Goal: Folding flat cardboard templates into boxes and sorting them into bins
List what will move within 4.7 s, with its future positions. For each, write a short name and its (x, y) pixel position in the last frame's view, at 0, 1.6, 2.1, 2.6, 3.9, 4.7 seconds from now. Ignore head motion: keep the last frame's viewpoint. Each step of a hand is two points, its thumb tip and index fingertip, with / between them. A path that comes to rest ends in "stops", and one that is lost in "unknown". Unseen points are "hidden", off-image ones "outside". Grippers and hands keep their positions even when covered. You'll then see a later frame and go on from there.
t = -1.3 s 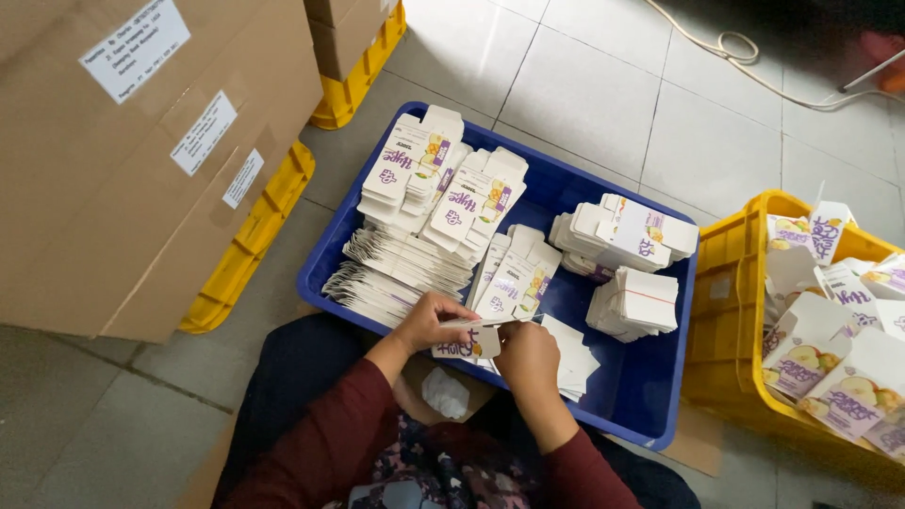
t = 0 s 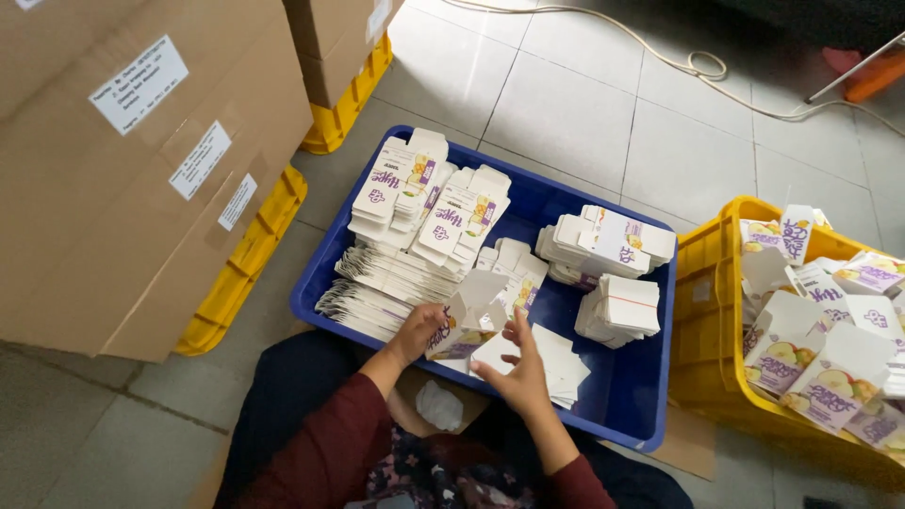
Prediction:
white and purple Hype carton: (520, 279) (520, 279) (520, 279) (520, 279) (534, 338) (497, 393)
left hand: (451, 313)/(446, 331) (462, 324)/(450, 319) (463, 324)/(451, 319) (462, 325)/(449, 320) (476, 382)/(470, 315) (498, 392)/(493, 341)

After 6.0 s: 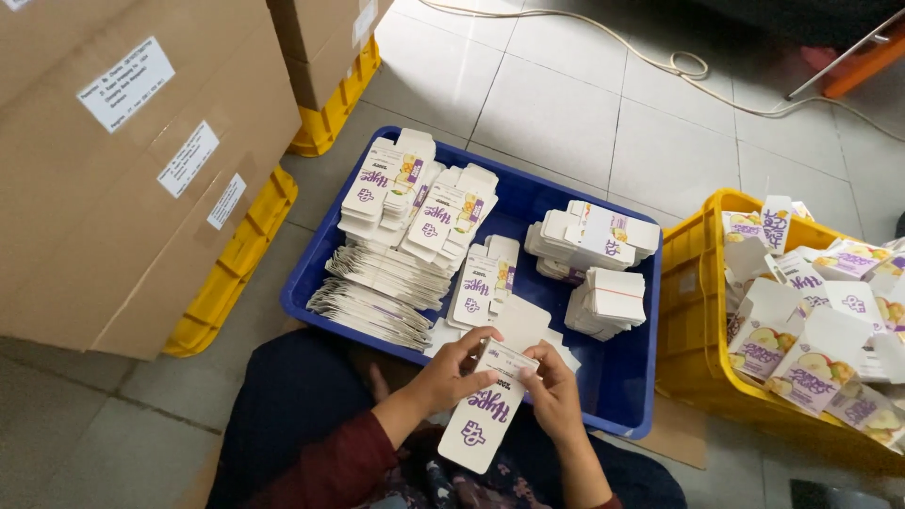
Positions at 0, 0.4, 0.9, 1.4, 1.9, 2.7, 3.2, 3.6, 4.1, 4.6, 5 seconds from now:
white and purple Hype carton: (488, 400) (497, 411) (495, 415) (492, 415) (492, 422) (492, 419) (496, 423) (483, 396) (513, 326) (473, 317) (474, 311)
white insert card: (527, 320) (527, 320) (527, 320) (527, 320) (527, 320) (527, 320) (527, 320) (527, 320) (532, 331) (535, 338) (539, 349)
left hand: (491, 380)/(502, 340) (499, 407)/(515, 364) (501, 411)/(515, 347) (499, 408)/(519, 346) (501, 407)/(522, 355) (505, 404)/(514, 372) (505, 401)/(512, 366) (478, 350)/(486, 337) (494, 373)/(488, 316) (474, 342)/(452, 304) (476, 341)/(451, 301)
right hand: (525, 371)/(522, 358) (546, 378)/(542, 364) (546, 383)/(542, 362) (547, 389)/(538, 366) (526, 397)/(529, 372) (525, 390)/(520, 379) (525, 394)/(535, 385) (519, 407)/(510, 370) (524, 367)/(549, 314) (536, 362)/(547, 315) (544, 350)/(551, 342)

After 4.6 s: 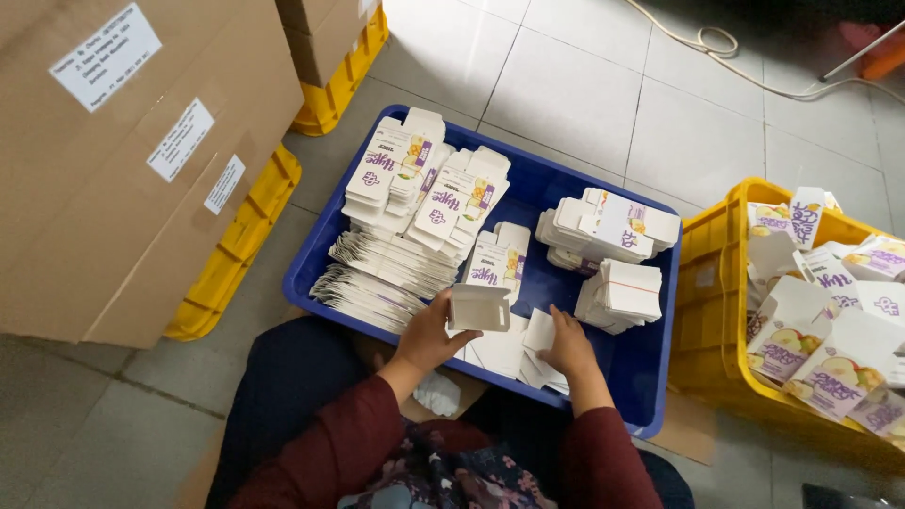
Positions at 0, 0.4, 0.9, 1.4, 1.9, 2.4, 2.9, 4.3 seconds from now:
white and purple Hype carton: (478, 310) (479, 303) (479, 299) (483, 304) (474, 309) (485, 302) (467, 298) (508, 351)
white insert card: (540, 331) (544, 342) (553, 335) (554, 331) (519, 326) (508, 332) (523, 312) (578, 348)
left hand: (478, 335)/(456, 295) (480, 335)/(455, 292) (480, 335)/(454, 293) (481, 341)/(459, 299) (485, 340)/(459, 303) (478, 337)/(456, 300) (481, 353)/(468, 311) (486, 374)/(493, 315)
right hand: (540, 354)/(553, 307) (549, 342)/(556, 333) (569, 340)/(576, 315) (564, 337)/(572, 320) (520, 338)/(529, 320) (501, 336)/(511, 319) (518, 333)/(525, 327) (582, 389)/(594, 327)

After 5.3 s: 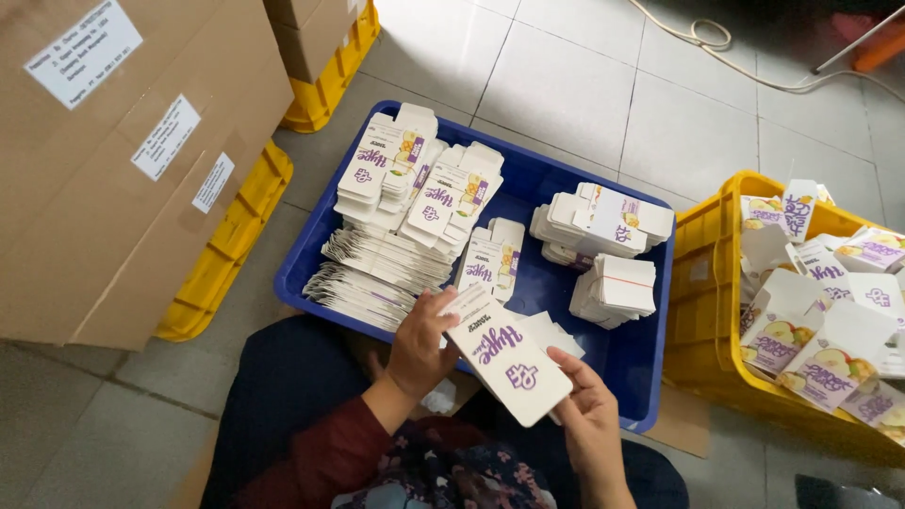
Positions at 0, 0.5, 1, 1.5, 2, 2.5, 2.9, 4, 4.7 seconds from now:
white and purple Hype carton: (502, 353) (513, 367) (524, 385) (522, 382) (531, 406) (531, 410) (521, 395) (503, 372) (500, 373)
left hand: (474, 333)/(454, 320) (489, 385)/(489, 297) (507, 406)/(501, 328) (503, 405)/(496, 328) (505, 415)/(508, 352) (502, 414)/(504, 358) (490, 387)/(501, 319) (476, 358)/(512, 338) (479, 365)/(508, 360)
right hand: (549, 395)/(549, 355) (535, 410)/(563, 367) (546, 408)/(573, 386) (563, 412)/(574, 376) (566, 408)/(585, 389) (560, 404)/(585, 383) (553, 415)/(562, 400) (510, 408)/(514, 399) (513, 397)/(515, 379)

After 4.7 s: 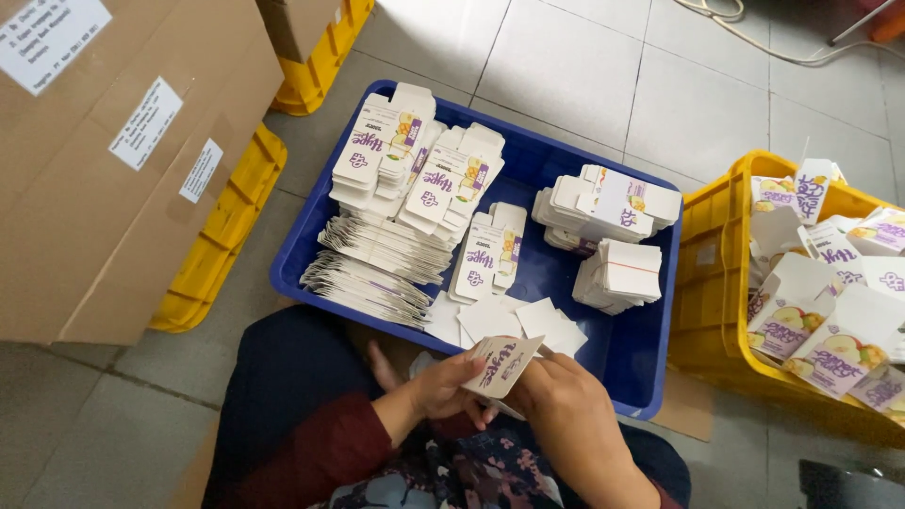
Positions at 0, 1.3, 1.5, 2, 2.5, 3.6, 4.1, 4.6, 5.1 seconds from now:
white and purple Hype carton: (502, 368) (719, 326) (840, 272) hidden hidden hidden hidden hidden hidden
white and purple Hype carton: (488, 253) (488, 253) (488, 253) (488, 253) (488, 253) (517, 240) (509, 337) (498, 358) (513, 383)
left hand: (481, 358)/(510, 352) (473, 320)/(455, 274) (472, 314)/(453, 269) (467, 312)/(447, 269) (470, 315)/(448, 271) (472, 317)/(450, 273) (488, 351)/(496, 317) (504, 359)/(470, 291) (518, 406)/(517, 364)
right hand: (515, 393)/(517, 376) (690, 354)/(711, 332) (829, 299)/(881, 290) unknown

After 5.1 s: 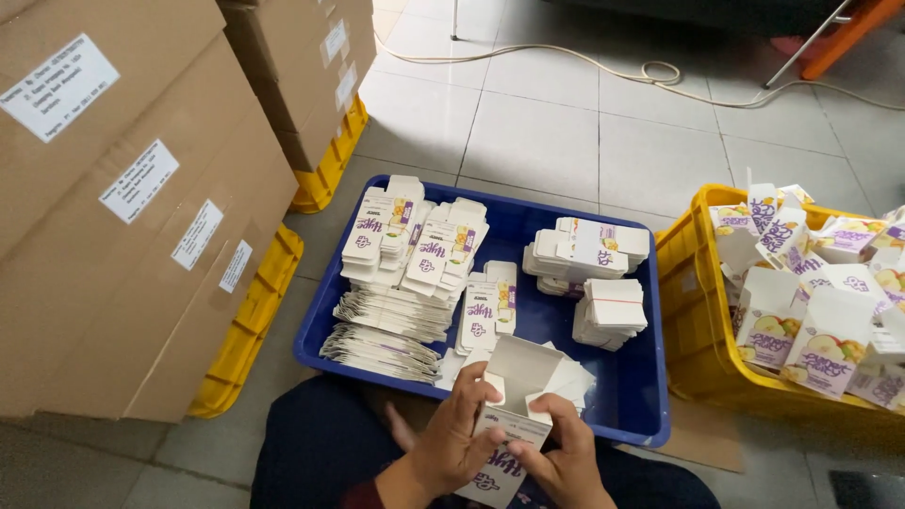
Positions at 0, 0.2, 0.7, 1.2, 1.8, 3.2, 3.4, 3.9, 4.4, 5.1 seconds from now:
white and purple Hype carton: (511, 420) (511, 422) (515, 437) (506, 440) (509, 444) (505, 444) (504, 442) (482, 429) (513, 353) (454, 322)
white insert card: (568, 378) (568, 378) (568, 378) (568, 378) (568, 378) (568, 378) (568, 378) (568, 378) (554, 369) (538, 359)
left hand: (506, 433)/(498, 393) (508, 434)/(500, 404) (512, 445)/(509, 412) (505, 442)/(491, 372) (510, 442)/(514, 387) (508, 428)/(515, 403) (507, 424)/(511, 404) (467, 380)/(478, 363) (502, 401)/(488, 349) (471, 357)/(444, 326)
right hand: (513, 447)/(532, 409) (545, 439)/(528, 420) (579, 406)/(555, 375) (543, 435)/(537, 410) (547, 434)/(540, 421) (528, 431)/(542, 417) (526, 425)/(536, 423) (506, 446)/(496, 408) (539, 370)/(544, 325) (527, 382)/(553, 335)

